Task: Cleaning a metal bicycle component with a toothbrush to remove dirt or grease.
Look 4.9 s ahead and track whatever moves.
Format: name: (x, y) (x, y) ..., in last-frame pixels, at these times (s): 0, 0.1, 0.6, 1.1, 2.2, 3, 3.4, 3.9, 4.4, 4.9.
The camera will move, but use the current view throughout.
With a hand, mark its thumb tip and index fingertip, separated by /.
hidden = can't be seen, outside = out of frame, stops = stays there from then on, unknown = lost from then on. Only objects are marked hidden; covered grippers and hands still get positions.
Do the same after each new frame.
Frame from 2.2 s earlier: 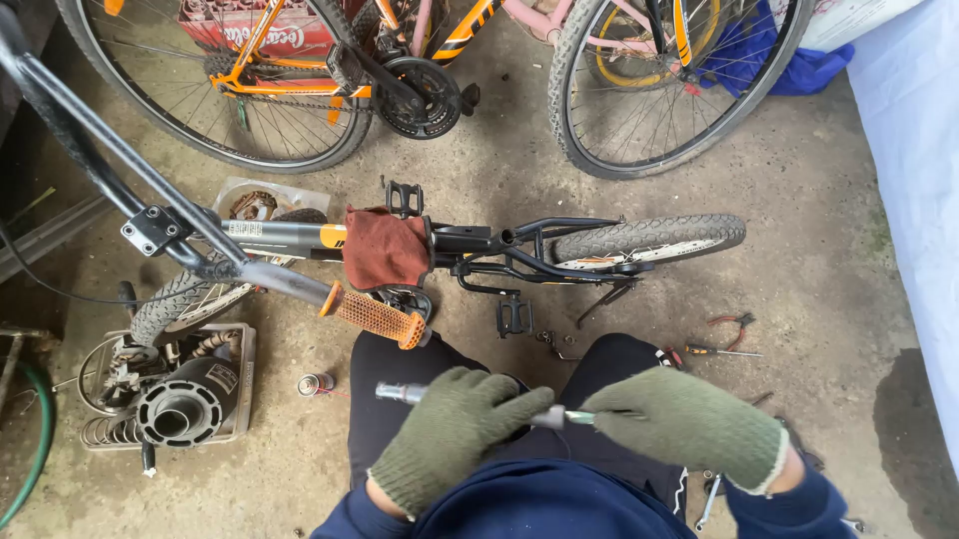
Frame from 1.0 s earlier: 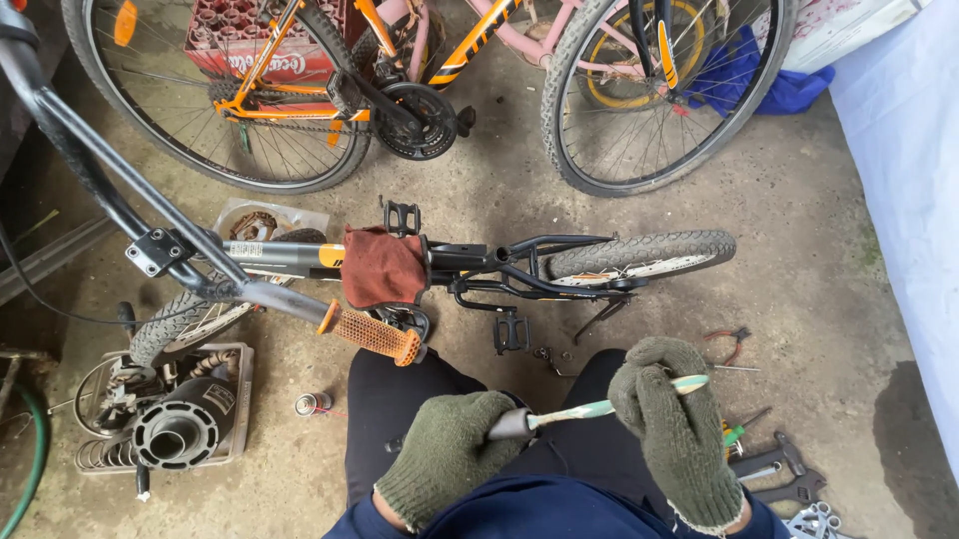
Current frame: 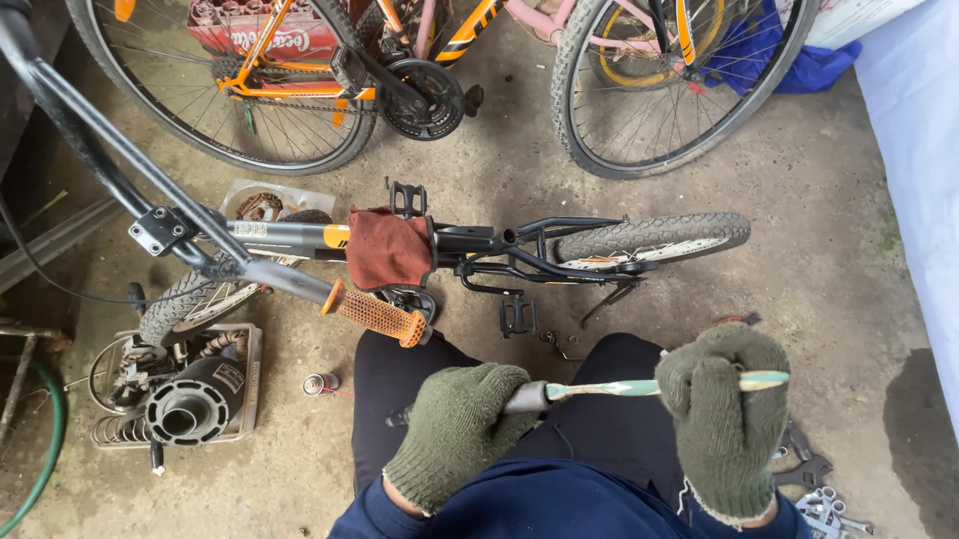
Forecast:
dark grey metal seat post: (470, 406) (477, 405) (482, 407) (467, 402) (480, 390) (482, 389) (483, 396) (461, 386) (475, 381) (487, 380)
green and white toothbrush: (652, 386) (648, 386) (629, 396) (650, 385) (649, 379) (614, 388) (611, 390) (638, 369) (622, 377) (599, 393)
left hand: (538, 419)/(528, 383) (541, 418)/(534, 382) (547, 422)/(540, 384) (536, 411)/(526, 378) (550, 403)/(545, 368) (549, 406)/(545, 370) (547, 410)/(543, 381) (527, 401)/(525, 371) (535, 401)/(542, 364) (546, 402)/(554, 364)
right hand: (704, 361)/(710, 340) (693, 357)/(700, 328) (648, 374)/(628, 408) (688, 361)/(670, 392) (679, 348)/(665, 348) (633, 379)/(641, 353) (631, 376)/(639, 351) (680, 345)/(689, 322) (647, 354)/(653, 331) (614, 378)/(618, 360)

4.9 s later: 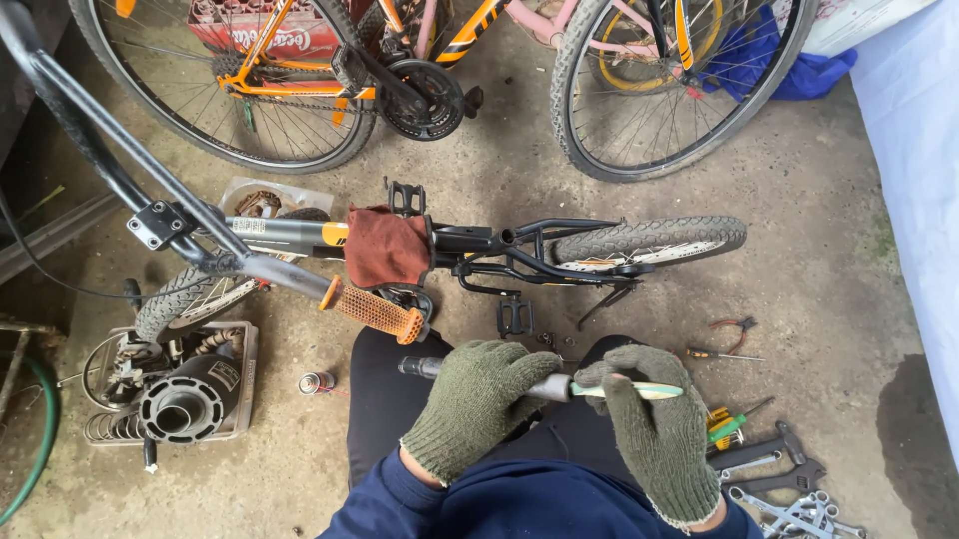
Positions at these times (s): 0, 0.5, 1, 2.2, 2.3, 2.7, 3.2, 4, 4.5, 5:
dark grey metal seat post: (485, 377) (465, 373) (485, 390) (497, 298) (489, 291) (484, 284) (466, 272) (484, 263) (505, 289) (541, 365)
green and white toothbrush: (596, 391) (609, 387) (592, 406) (570, 414) (559, 400) (558, 394) (554, 407) (562, 396) (620, 397) (583, 390)
left hand: (544, 399)/(552, 361) (522, 395)/(533, 361) (545, 417)/(551, 378) (509, 281)/(517, 308) (498, 273)/(511, 304) (470, 274)/(500, 273) (438, 260)/(480, 259) (461, 252)/(498, 257) (496, 284)/(486, 243) (532, 352)/(558, 306)
right hand: (612, 376)/(616, 358) (635, 367)/(648, 340) (571, 399)/(576, 396) (546, 413)/(547, 387) (541, 433)/(544, 379) (558, 416)/(552, 369) (567, 436)/(556, 395) (563, 412)/(553, 378) (619, 411)/(615, 384) (587, 411)/(574, 366)

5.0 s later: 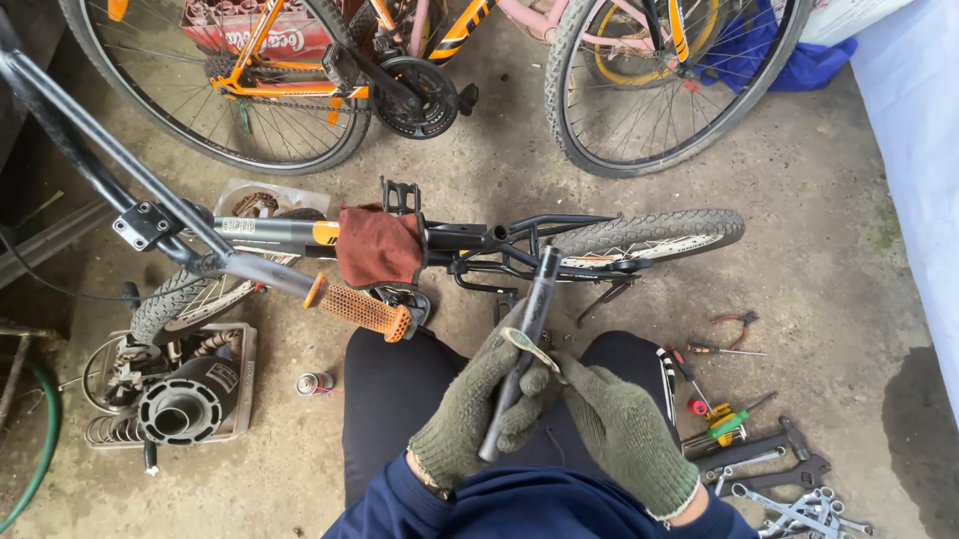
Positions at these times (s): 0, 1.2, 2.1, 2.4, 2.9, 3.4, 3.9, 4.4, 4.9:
dark grey metal seat post: (520, 353) (548, 405) (620, 284) (627, 223) (629, 194) (616, 190) (614, 207) stops
green and white toothbrush: (566, 379) (602, 406) (686, 288) (681, 234) (701, 166) (674, 182) (675, 184) (673, 190) (659, 204)
left hand: (509, 340)/(538, 294) (554, 389)/(579, 337) (628, 246)/(641, 240) (651, 195)/(671, 197) (647, 152)/(658, 136) (637, 141)/(645, 139) (634, 151)/(647, 144) (619, 152)/(640, 158) (621, 155)/(637, 153)
right hand: (571, 400)/(557, 355) (596, 426)/(588, 390) (678, 294)/(681, 273) (674, 237)/(673, 218) (686, 169)/(697, 145) (666, 185)/(663, 171) (669, 188)/(669, 167) (663, 190)/(659, 176) (647, 207)/(637, 191)

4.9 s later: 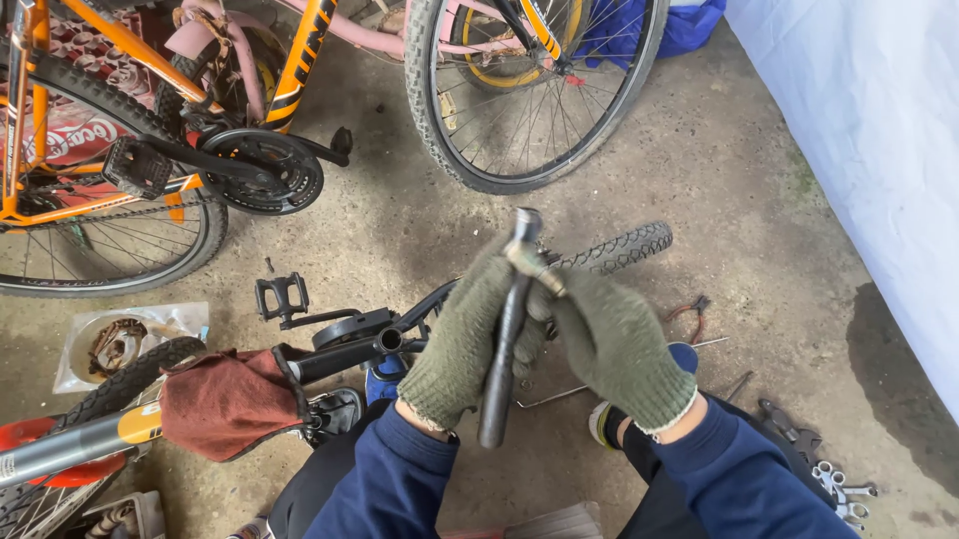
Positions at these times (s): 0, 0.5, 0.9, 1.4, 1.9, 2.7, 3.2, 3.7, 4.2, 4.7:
dark grey metal seat post: (509, 326) (517, 330) (516, 320) (497, 301) (472, 282) (466, 280) (490, 295) (483, 287) (462, 280) (470, 290)
green and white toothbrush: (569, 299) (578, 280) (584, 275) (550, 317) (543, 330) (538, 352) (547, 307) (534, 323) (530, 367) (533, 345)
left hand: (502, 259)/(527, 231) (521, 270)/(529, 228) (464, 259)/(523, 226) (478, 237)/(498, 193) (428, 209)/(472, 212) (434, 212)/(463, 190) (455, 213)/(487, 216) (449, 212)/(475, 207) (431, 212)/(455, 204) (439, 218)/(466, 200)
right hand: (556, 304)/(538, 289) (571, 289)/(563, 264) (577, 299)/(571, 251) (540, 326)/(533, 328) (539, 343)/(533, 326) (530, 364)/(517, 342) (554, 334)/(534, 309) (538, 341)/(524, 324) (536, 388)/(520, 385) (521, 355)/(522, 353)

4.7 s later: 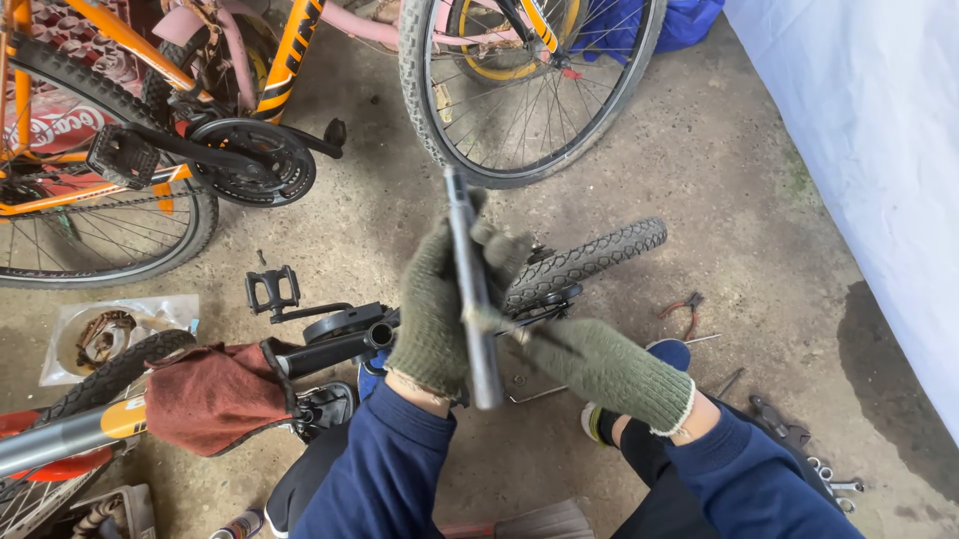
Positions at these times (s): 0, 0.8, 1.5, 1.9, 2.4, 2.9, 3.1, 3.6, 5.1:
dark grey metal seat post: (470, 286) (485, 293) (431, 282) (440, 284) (469, 290) (488, 298) (448, 277) (474, 296) (468, 286)
green and white toothbrush: (533, 341) (526, 327) (505, 362) (506, 365) (530, 338) (533, 321) (525, 372) (532, 334) (531, 354)
left hand: (439, 212)/(466, 194) (430, 232)/(468, 216) (397, 215)/(442, 204) (406, 210)/(456, 202) (424, 209)/(479, 196) (420, 203)/(471, 195) (437, 191)/(468, 193) (439, 206)/(498, 198) (456, 221)/(512, 211)
right hand: (521, 352)/(522, 350) (521, 333)/(508, 349) (501, 372)/(505, 406) (507, 398)/(498, 383) (530, 365)/(518, 344) (540, 351)/(519, 329) (526, 380)/(533, 411) (527, 352)/(521, 357) (529, 361)/(529, 396)

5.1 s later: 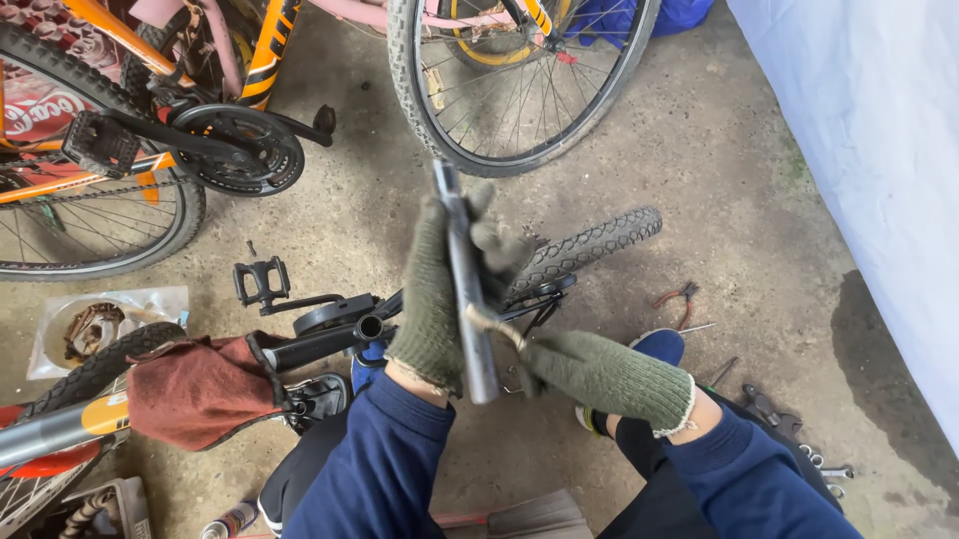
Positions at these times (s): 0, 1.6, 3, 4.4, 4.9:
dark grey metal seat post: (465, 280) (432, 257) (400, 239) (406, 244) (430, 251)
green and white toothbrush: (529, 349) (539, 367) (560, 307) (565, 301) (564, 298)
left hand: (453, 213)/(510, 202) (381, 186)/(416, 183) (353, 184)/(378, 190) (348, 209)/(376, 205) (372, 209)/(400, 207)
right hand: (527, 355)/(527, 391) (543, 385)/(555, 421) (551, 321)/(550, 310) (558, 323)/(573, 295) (570, 323)/(574, 293)

